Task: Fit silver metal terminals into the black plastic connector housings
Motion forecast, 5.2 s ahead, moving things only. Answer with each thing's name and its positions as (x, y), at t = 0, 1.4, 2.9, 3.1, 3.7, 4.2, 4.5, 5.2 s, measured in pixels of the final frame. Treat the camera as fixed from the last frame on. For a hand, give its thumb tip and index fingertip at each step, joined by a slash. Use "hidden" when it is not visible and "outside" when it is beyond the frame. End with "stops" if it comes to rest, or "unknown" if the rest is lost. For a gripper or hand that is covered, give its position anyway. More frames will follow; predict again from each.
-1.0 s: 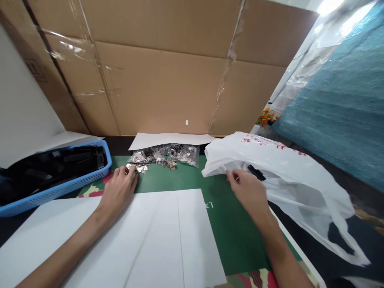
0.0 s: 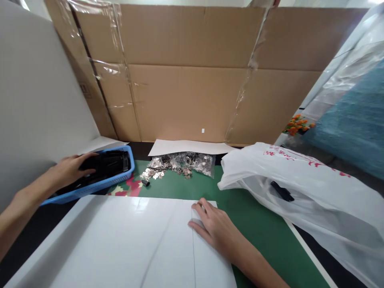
small white label sticker: hidden hidden (188, 215) (189, 212) (189, 214) (195, 217) stops
left hand: (97, 157)/(93, 156) (180, 195)/(171, 197) (176, 194)/(172, 197) (177, 194)/(173, 199) (179, 195)/(175, 196) (177, 191)/(173, 196) (179, 196)/(175, 188) (181, 204)/(182, 195)
right hand: (191, 222)/(192, 214) (190, 210)/(194, 210) (194, 215)/(191, 217) (195, 212)/(193, 216) (190, 218)/(191, 218) (196, 219)/(195, 216) (199, 221)/(196, 220) (195, 222)/(194, 215)

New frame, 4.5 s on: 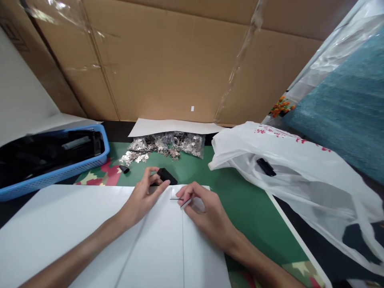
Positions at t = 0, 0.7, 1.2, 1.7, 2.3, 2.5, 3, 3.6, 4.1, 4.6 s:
black plastic connector housing: (167, 177) (173, 181) (174, 181) (176, 182) (177, 197) stops
small white label sticker: (185, 203) (183, 200) (185, 199) (186, 186) (178, 196) stops
left hand: (167, 180)/(161, 172) (168, 188)/(169, 178) (169, 189)/(169, 178) (172, 189)/(173, 183) (174, 200)/(177, 193) (174, 199)/(178, 192) (175, 199)/(180, 193) (174, 198)/(179, 192) (173, 198)/(178, 193) (174, 199)/(177, 194)
right hand: (189, 205)/(186, 204) (184, 205)/(183, 198) (186, 202)/(181, 198) (188, 189)/(191, 186) (181, 190)/(190, 185) (182, 193)/(190, 186) (186, 198)/(188, 193) (186, 198)/(186, 193) (185, 196)/(186, 193) (182, 199)/(185, 187)

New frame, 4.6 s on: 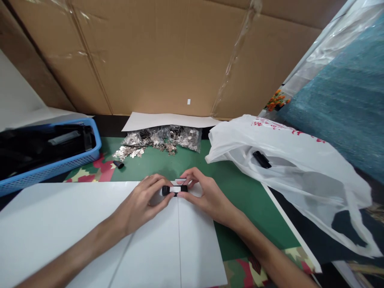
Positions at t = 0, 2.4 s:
black plastic connector housing: (175, 190) (184, 185)
small white label sticker: (175, 189) (185, 185)
left hand: (170, 193)/(173, 188) (18, 123)/(25, 115)
right hand: (179, 193)/(182, 180) (191, 189)/(189, 184)

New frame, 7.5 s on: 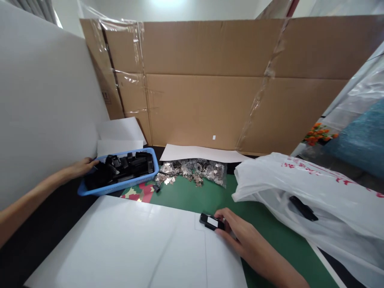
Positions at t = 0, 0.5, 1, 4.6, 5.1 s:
black plastic connector housing: (212, 222) (205, 224) (215, 218) (217, 207) (218, 205)
large white label sheet: (150, 246) (150, 246) (160, 252) (173, 242) (173, 242)
small white label sticker: (212, 222) (205, 223) (215, 217) (218, 206) (219, 204)
right hand: (220, 227)/(215, 223) (208, 232)/(204, 218) (219, 225)/(215, 209) (219, 213)/(216, 197) (221, 212)/(219, 196)

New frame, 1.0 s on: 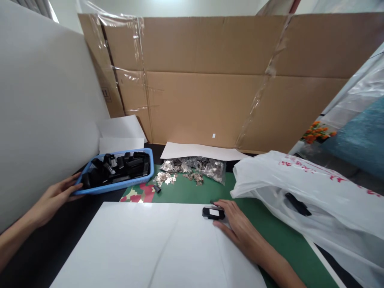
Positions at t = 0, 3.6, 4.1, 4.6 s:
black plastic connector housing: (214, 213) (216, 203) stops
blue basket of black housings: (116, 170) hidden hidden (120, 217)
large white label sheet: (162, 244) (174, 235) stops
small white label sticker: (214, 212) (217, 202) stops
right hand: (217, 220)/(214, 205) (218, 209)/(216, 193) (219, 207)/(218, 193) (220, 208)/(216, 199)

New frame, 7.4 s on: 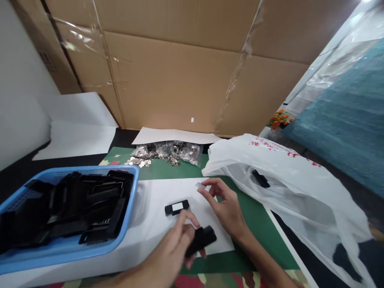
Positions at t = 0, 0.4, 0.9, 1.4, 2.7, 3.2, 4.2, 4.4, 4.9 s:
black plastic connector housing: (201, 239) (182, 225) (183, 222) (182, 220) (187, 228) (186, 226) (174, 215) (176, 216) (181, 217)
small white label sticker: (200, 186) (200, 194) (185, 222) (183, 219) (188, 229) (187, 226) (174, 216) (175, 216) hidden
small silver metal terminal: hidden hidden hidden hidden hidden (180, 166) (190, 193) (188, 196) (196, 189)
left hand: (199, 224)/(199, 231) (189, 232)/(188, 219) (189, 229)/(192, 216) (188, 226)/(190, 207) (186, 235)/(188, 217) (185, 235)/(187, 219) (180, 217)/(180, 206) (180, 221)/(181, 209) (178, 213)/(179, 198)
right hand: (201, 188)/(203, 185) (200, 196)/(202, 191) (188, 228)/(184, 219) (185, 223)/(183, 217) (189, 181)/(187, 183) (182, 165)/(179, 167) (192, 193)/(192, 195) (190, 195)/(191, 198) (199, 188)/(198, 190)

